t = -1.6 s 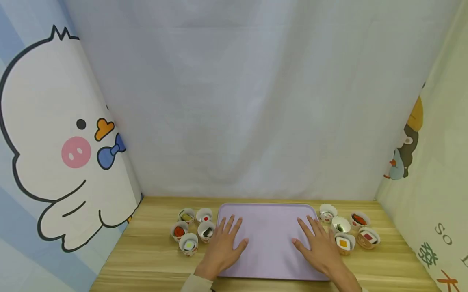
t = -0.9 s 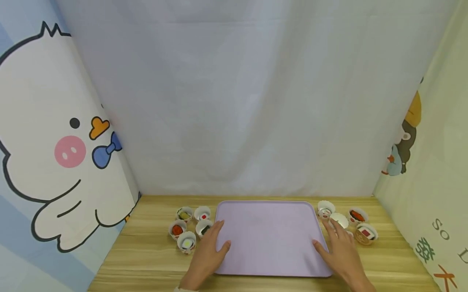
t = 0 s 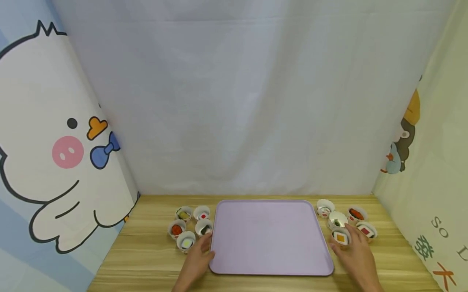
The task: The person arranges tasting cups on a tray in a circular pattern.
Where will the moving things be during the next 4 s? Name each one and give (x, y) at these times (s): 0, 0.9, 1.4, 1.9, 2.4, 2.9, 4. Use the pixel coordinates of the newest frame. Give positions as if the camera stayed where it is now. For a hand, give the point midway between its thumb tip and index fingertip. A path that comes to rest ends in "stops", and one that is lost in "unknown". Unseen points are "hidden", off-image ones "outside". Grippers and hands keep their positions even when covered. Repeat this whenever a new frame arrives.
small cup with orange-centered sushi: (341, 238) (342, 238) (342, 238) (340, 239) (333, 231) (315, 220) (283, 206)
right hand: (329, 228) (332, 230) (331, 230) (328, 230) (322, 222) (305, 211) (275, 199)

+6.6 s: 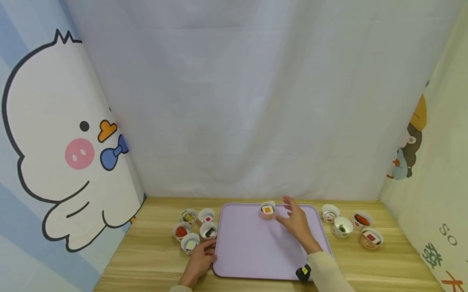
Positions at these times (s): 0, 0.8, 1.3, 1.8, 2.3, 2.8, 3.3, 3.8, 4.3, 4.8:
small cup with red-centered sushi: (371, 238) (371, 238) (371, 238) (371, 238) (371, 238) (371, 238) (371, 238) (372, 238) (372, 239) (361, 229)
right hand: (274, 203) (298, 204) (320, 209) (338, 216) (352, 220) (360, 224) (361, 226) (360, 228) (359, 229) (348, 219)

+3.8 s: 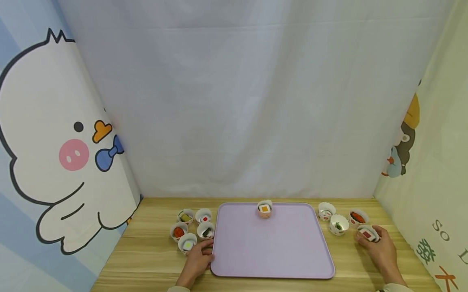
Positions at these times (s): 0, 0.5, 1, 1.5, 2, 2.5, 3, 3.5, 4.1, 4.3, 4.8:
small cup with red-centered sushi: (368, 235) (368, 236) (356, 226) (339, 220) (321, 216) (308, 214) (298, 215) (289, 215) (283, 217) stops
right hand: (356, 225) (355, 226) (343, 217) (327, 213) (311, 208) (299, 208) (290, 209) (281, 210) (276, 210) stops

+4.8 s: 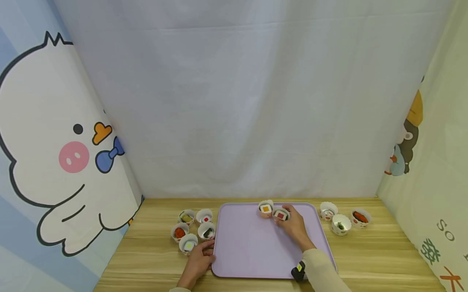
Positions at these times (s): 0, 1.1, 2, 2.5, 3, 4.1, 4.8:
right hand: (274, 209) (279, 208) (295, 202) (306, 200) (317, 201) (337, 215) (333, 217)

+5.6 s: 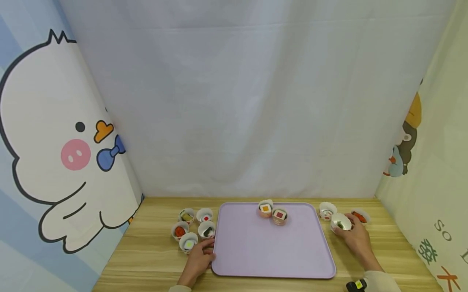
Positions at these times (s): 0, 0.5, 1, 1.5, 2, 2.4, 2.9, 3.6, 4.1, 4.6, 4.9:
white cup with green food: (340, 223) (331, 221) (315, 225) (301, 225) (296, 224) stops
right hand: (331, 217) (322, 216) (306, 219) (294, 220) (289, 219) (288, 218) (292, 217) (311, 206) (325, 204) (342, 205) (348, 205)

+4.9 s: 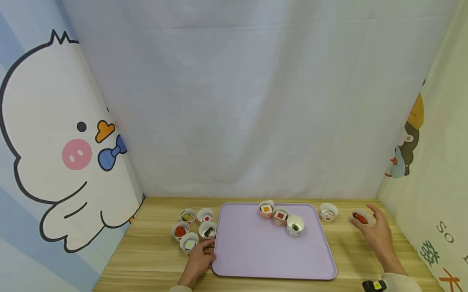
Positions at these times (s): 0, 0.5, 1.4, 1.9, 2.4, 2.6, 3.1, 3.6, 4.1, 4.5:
small cup with red roe sushi: (361, 219) (361, 219) (361, 219) (361, 220) (363, 220) (361, 220) (352, 222) (337, 226) (324, 232) (313, 238)
right hand: (350, 206) (353, 207) (351, 210) (352, 212) (352, 212) (351, 212) (340, 215) (326, 218) (313, 225) (304, 230)

